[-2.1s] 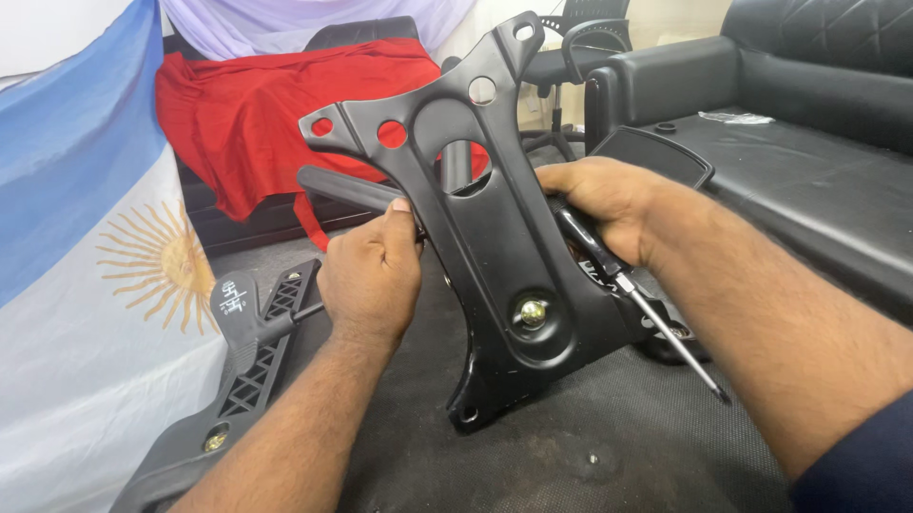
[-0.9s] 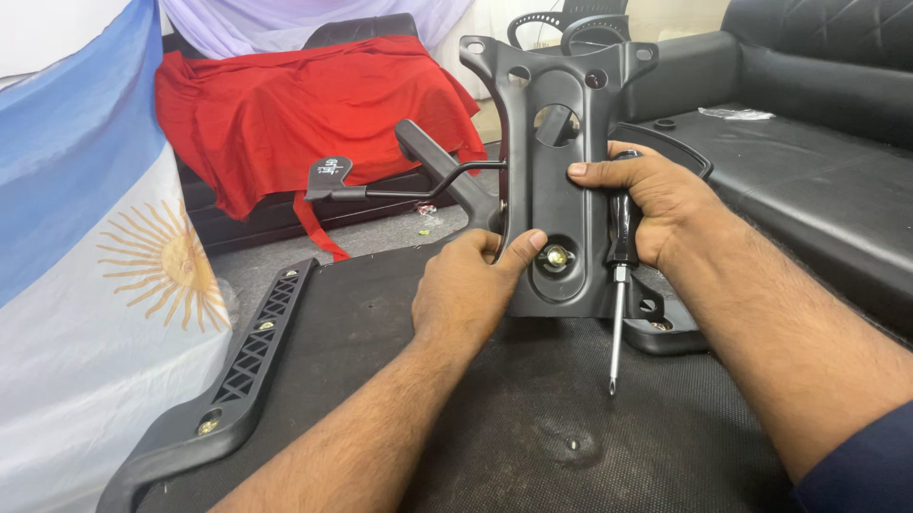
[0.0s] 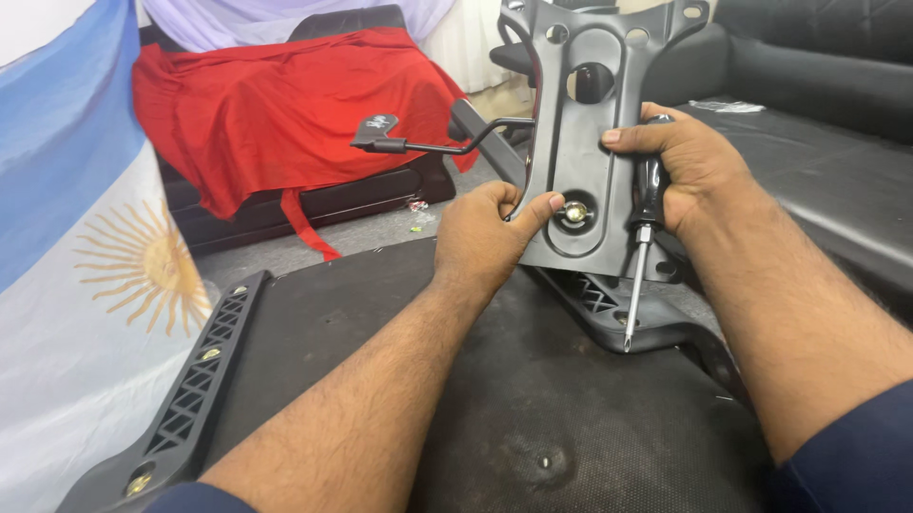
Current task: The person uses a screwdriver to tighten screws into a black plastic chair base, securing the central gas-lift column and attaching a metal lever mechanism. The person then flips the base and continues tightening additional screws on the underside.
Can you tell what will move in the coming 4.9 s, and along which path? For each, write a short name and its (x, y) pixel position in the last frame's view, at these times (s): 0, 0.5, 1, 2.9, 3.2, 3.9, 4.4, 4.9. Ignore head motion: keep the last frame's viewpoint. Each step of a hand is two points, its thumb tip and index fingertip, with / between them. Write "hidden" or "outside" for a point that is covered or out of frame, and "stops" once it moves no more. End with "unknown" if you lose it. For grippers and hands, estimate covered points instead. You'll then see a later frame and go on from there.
black metal chair mechanism with lever: (588, 145) (677, 210) (689, 230) (643, 245) stops
black-handled screwdriver: (645, 221) (730, 268) (740, 288) (731, 168) (633, 154) (616, 105) (669, 101) (668, 106)
left hand: (563, 196)/(523, 212) (665, 264)/(596, 235) (650, 272)/(619, 253) (593, 240)/(610, 229) (597, 263)/(607, 240) (624, 260)/(623, 250) (630, 274)/(624, 263) (632, 281)/(623, 273)
right hand: (611, 131)/(614, 104) (695, 195)/(690, 185) (715, 225)/(711, 222) (723, 105)/(730, 100) (615, 32)/(614, 45) (594, 123)/(655, 37) (656, 120)/(705, 55) (673, 118)/(682, 65)

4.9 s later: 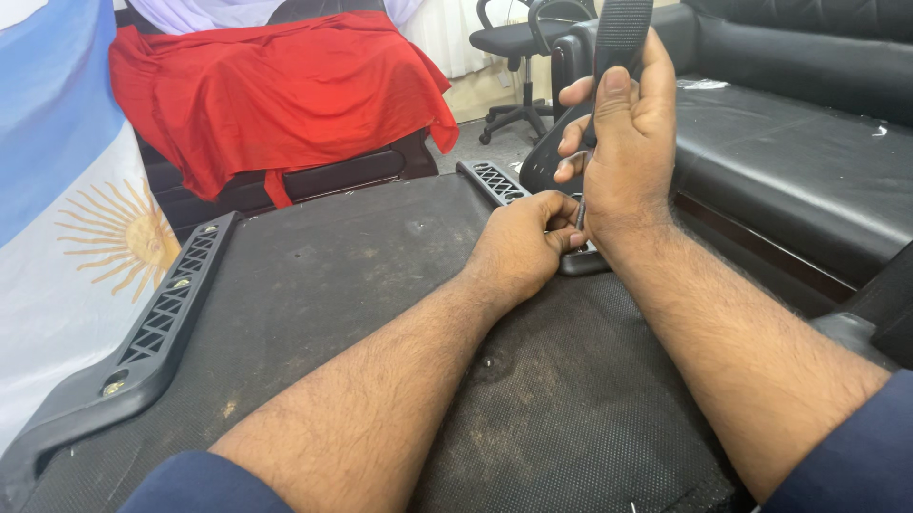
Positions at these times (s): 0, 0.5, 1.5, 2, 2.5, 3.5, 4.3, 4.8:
black-handled screwdriver: (613, 60) (579, 118) (582, 123) (583, 123) (581, 117) (581, 113) (573, 99) (574, 97)
left hand: (585, 232)/(578, 227) (585, 237)/(575, 223) (570, 227)/(576, 220) (574, 218)/(582, 220) (578, 223)/(581, 212) (581, 221)/(578, 213) (585, 229)/(570, 230) (578, 210)/(583, 202)
right hand: (617, 70)/(627, 21) (606, 74)/(575, 72) (564, 25)/outside (592, 20)/outside (590, 21)/(595, 17) (569, 91)/(587, 62) (559, 129)/(564, 106) (565, 130)/(564, 109)

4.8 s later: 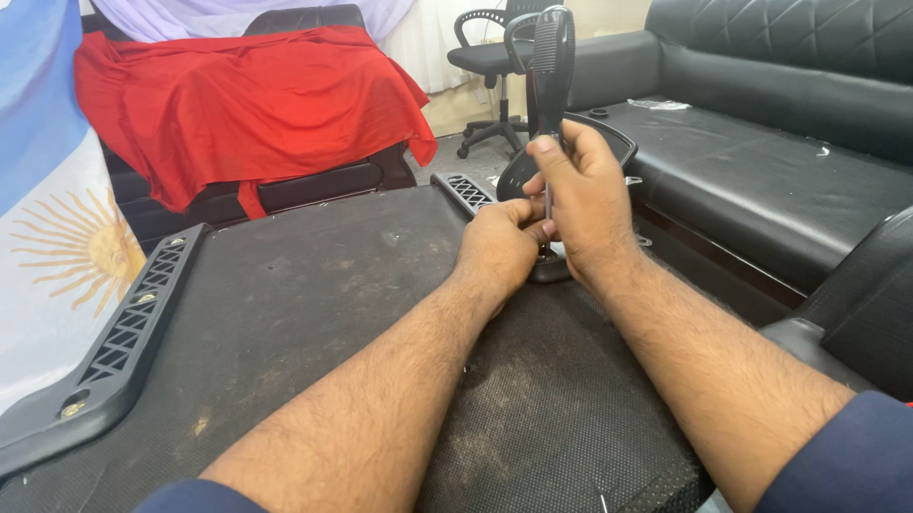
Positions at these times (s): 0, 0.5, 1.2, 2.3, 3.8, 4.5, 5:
black-handled screwdriver: (549, 117) (544, 132) (547, 136) (560, 136) (558, 133) (551, 133) (561, 132)
left hand: (554, 225)/(559, 217) (555, 227)/(558, 222) (558, 237)/(552, 232) (552, 243)/(550, 234) (555, 245)/(548, 235) stops
right hand: (541, 148)/(541, 129) (531, 195)/(547, 195) (535, 195)/(543, 206) (549, 197)/(542, 191) (548, 199)/(549, 184) (536, 199)/(541, 189) (544, 196)/(541, 184)

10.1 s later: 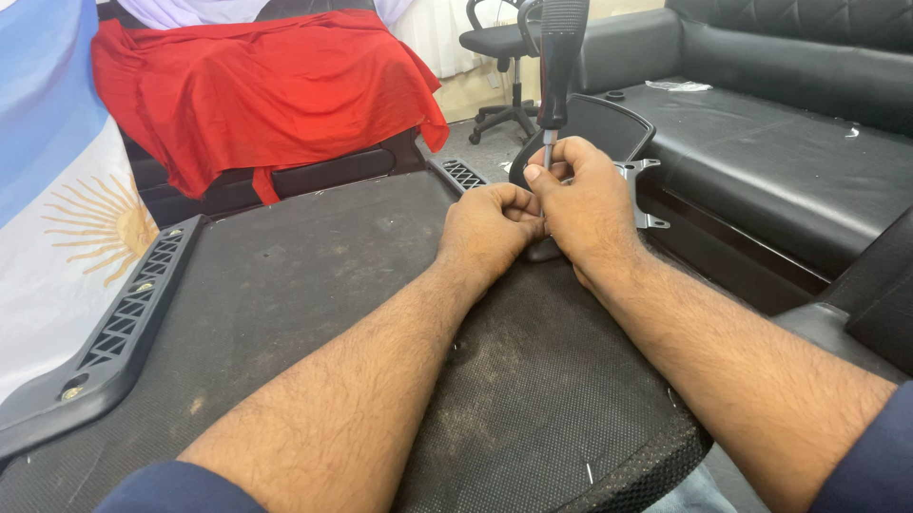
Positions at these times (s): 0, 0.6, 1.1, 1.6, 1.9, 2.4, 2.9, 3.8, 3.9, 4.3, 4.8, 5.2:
right hand: (531, 171)/(534, 172) (541, 170)/(537, 165) (540, 169)/(537, 167) (542, 170)/(537, 168) (542, 171)/(536, 165) (544, 170)/(537, 160) (544, 166)/(536, 146) (528, 179)/(529, 170) (529, 178)/(529, 170) (531, 176)/(533, 170) (534, 177)/(534, 166) (532, 174)/(535, 161)

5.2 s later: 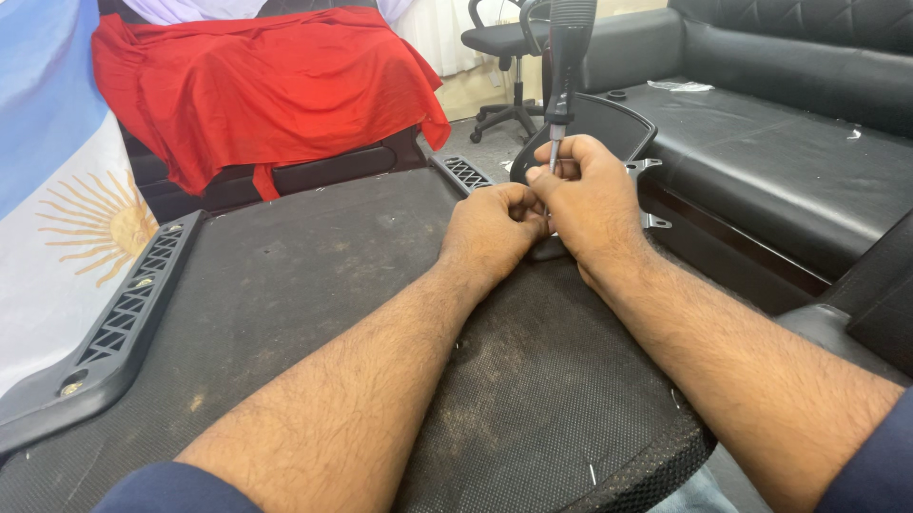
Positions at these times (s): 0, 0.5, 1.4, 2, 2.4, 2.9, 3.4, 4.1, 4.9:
black-handled screwdriver: (561, 105) (556, 107) (552, 109) (550, 108) (562, 103) (544, 108) (542, 107) (546, 105) (561, 103)

